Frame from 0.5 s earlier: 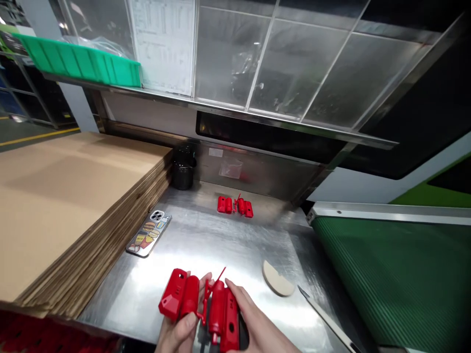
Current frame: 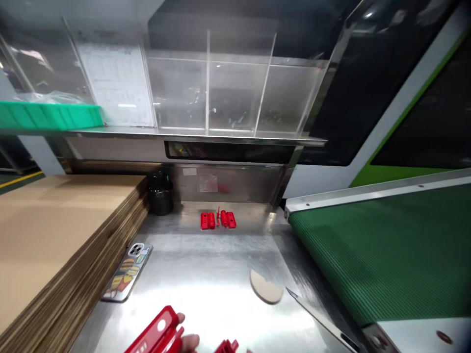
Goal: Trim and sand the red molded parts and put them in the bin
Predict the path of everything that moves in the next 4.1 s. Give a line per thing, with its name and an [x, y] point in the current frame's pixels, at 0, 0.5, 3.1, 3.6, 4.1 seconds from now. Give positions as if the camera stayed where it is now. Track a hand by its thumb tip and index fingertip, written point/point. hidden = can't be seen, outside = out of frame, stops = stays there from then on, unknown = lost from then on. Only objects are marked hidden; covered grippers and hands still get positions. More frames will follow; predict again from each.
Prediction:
red molded plastic part: [155, 324] [149, 313] hidden hidden outside
red molded plastic part: [218, 327] [225, 313] stops
silver utility knife: [324, 321] [324, 321] [324, 321] [307, 312] [301, 336]
thin red plastic sprue: [184, 313] [176, 303] hidden hidden hidden

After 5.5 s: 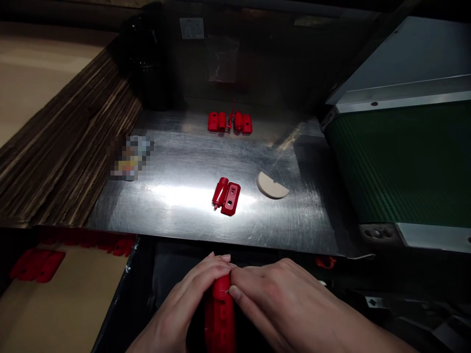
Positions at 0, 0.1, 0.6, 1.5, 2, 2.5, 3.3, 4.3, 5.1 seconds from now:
red molded plastic part: [220, 312] [220, 313] [219, 311] [209, 285] [204, 262] [207, 257] [187, 224] [174, 224] [171, 226]
silver utility knife: hidden hidden hidden [268, 243] [276, 220] [274, 209] [287, 215] stops
beige half-round sanding pad: [272, 186] [272, 186] [272, 186] [272, 186] [272, 186] [272, 186] [265, 181] [212, 218] [207, 227]
left hand: outside/[226, 270] outside/[225, 269] outside/[228, 267] [203, 334]/[206, 239] [175, 235]/[221, 235] [186, 277]/[199, 224] [171, 226]/[183, 208] [192, 238]/[163, 204] [188, 240]/[161, 207]
right hand: [231, 291]/[242, 315] [230, 294]/[243, 318] [230, 286]/[238, 309] [248, 239]/[247, 243] [270, 219]/[264, 214] [269, 206]/[266, 195] [269, 185]/[271, 181] [208, 231]/[203, 217] [205, 236]/[200, 224]

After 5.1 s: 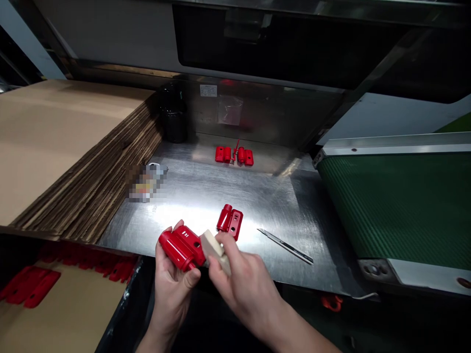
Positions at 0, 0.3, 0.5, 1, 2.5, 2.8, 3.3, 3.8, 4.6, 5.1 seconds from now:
red molded plastic part: [183, 248] [183, 247] [181, 247] [189, 252] [191, 217] stops
red molded plastic part: [230, 222] [230, 222] [230, 222] [230, 222] [219, 268] [227, 270] [237, 299] [240, 305] [240, 310] [241, 305]
silver utility knife: [286, 246] [286, 246] [286, 246] [286, 246] [286, 246] [273, 235] [253, 269] [248, 275] [249, 284] [261, 249]
beige half-round sanding pad: [215, 251] [215, 251] [213, 248] [274, 205] [282, 211] stops
left hand: [198, 262]/[174, 229] [196, 261]/[173, 228] [195, 263]/[171, 228] [178, 262]/[176, 228] [214, 299]/[212, 237] [235, 313]/[223, 240] outside/[236, 258] outside/[240, 260] outside/[244, 266] outside/[243, 263]
right hand: [212, 260]/[207, 248] [211, 261]/[206, 250] [209, 264]/[204, 253] [272, 205]/[275, 206] [240, 265]/[243, 236] [275, 234]/[272, 237] [251, 271]/[258, 296] [246, 277]/[249, 295] [248, 287]/[256, 306] [247, 283]/[255, 301]

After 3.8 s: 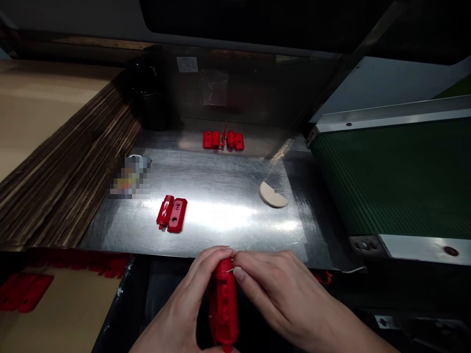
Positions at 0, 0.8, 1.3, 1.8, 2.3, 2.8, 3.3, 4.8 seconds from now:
red molded plastic part: [224, 303] [223, 309] [226, 302] [222, 284] [201, 245] [196, 234] [190, 236] [189, 237]
silver utility knife: [231, 272] [233, 281] [248, 240] [257, 214] [258, 223] stops
beige half-round sanding pad: [272, 196] [272, 196] [272, 196] [272, 196] [269, 190] [232, 262] [230, 266] [237, 259]
left hand: [241, 352]/[227, 252] outside/[230, 259] [232, 350]/[229, 256] [225, 325]/[223, 242] [188, 252]/[197, 219] [209, 252]/[182, 210] [208, 254]/[175, 214] [211, 255]/[178, 215]
right hand: [233, 269]/[238, 287] [236, 279]/[245, 297] [235, 275]/[245, 292] [255, 214]/[251, 226] [270, 194]/[273, 190] [231, 260]/[223, 248] [226, 263]/[217, 256] [225, 257]/[216, 259]

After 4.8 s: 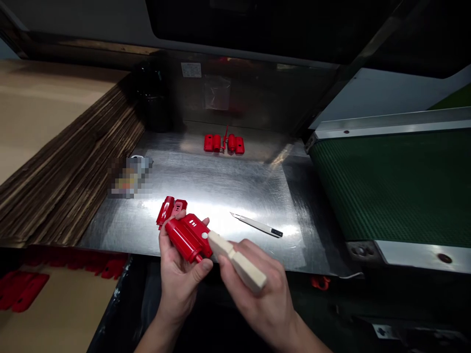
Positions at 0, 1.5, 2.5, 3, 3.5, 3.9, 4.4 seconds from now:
red molded plastic part: [171, 209] [171, 209] [170, 214] [177, 177] [169, 156] stops
red molded plastic part: [189, 237] [195, 239] [198, 213] [195, 180] [189, 159] stops
red molded plastic part: [213, 143] [213, 143] [213, 143] [213, 143] [210, 142] [215, 140] [179, 203]
red molded plastic part: [235, 144] [235, 144] [235, 144] [235, 144] [232, 143] [241, 149] [224, 229]
beige half-round sanding pad: [235, 260] [268, 202] stops
thin red plastic sprue: [224, 141] [224, 141] [224, 141] [224, 141] [223, 139] [229, 139] [205, 207]
left hand: [210, 256]/[178, 216] [183, 254]/[183, 217] [179, 232]/[154, 209] [181, 189]/[160, 168] [182, 222]/[185, 219] [182, 217]/[185, 219] [186, 208]/[193, 195]
right hand: [224, 258]/[215, 260] [264, 206]/[279, 197] [204, 220]/[207, 223] [192, 195]/[202, 183] [231, 150]/[233, 139] [233, 158]/[236, 153] [221, 254]/[217, 207]

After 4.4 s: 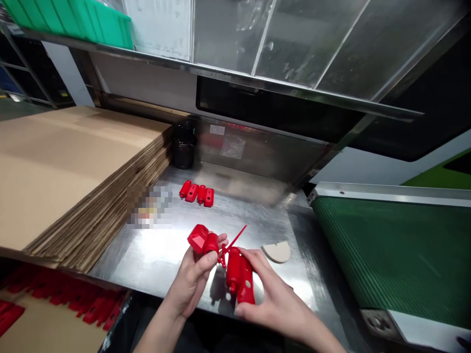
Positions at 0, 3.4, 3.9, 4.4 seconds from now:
red molded plastic part: [203, 241] hidden hidden [219, 350]
red molded plastic part: [240, 276] [220, 257] stops
right hand: [237, 305]/[233, 249] [236, 302]/[221, 331] [254, 275]/[254, 279] [267, 286]/[260, 286]

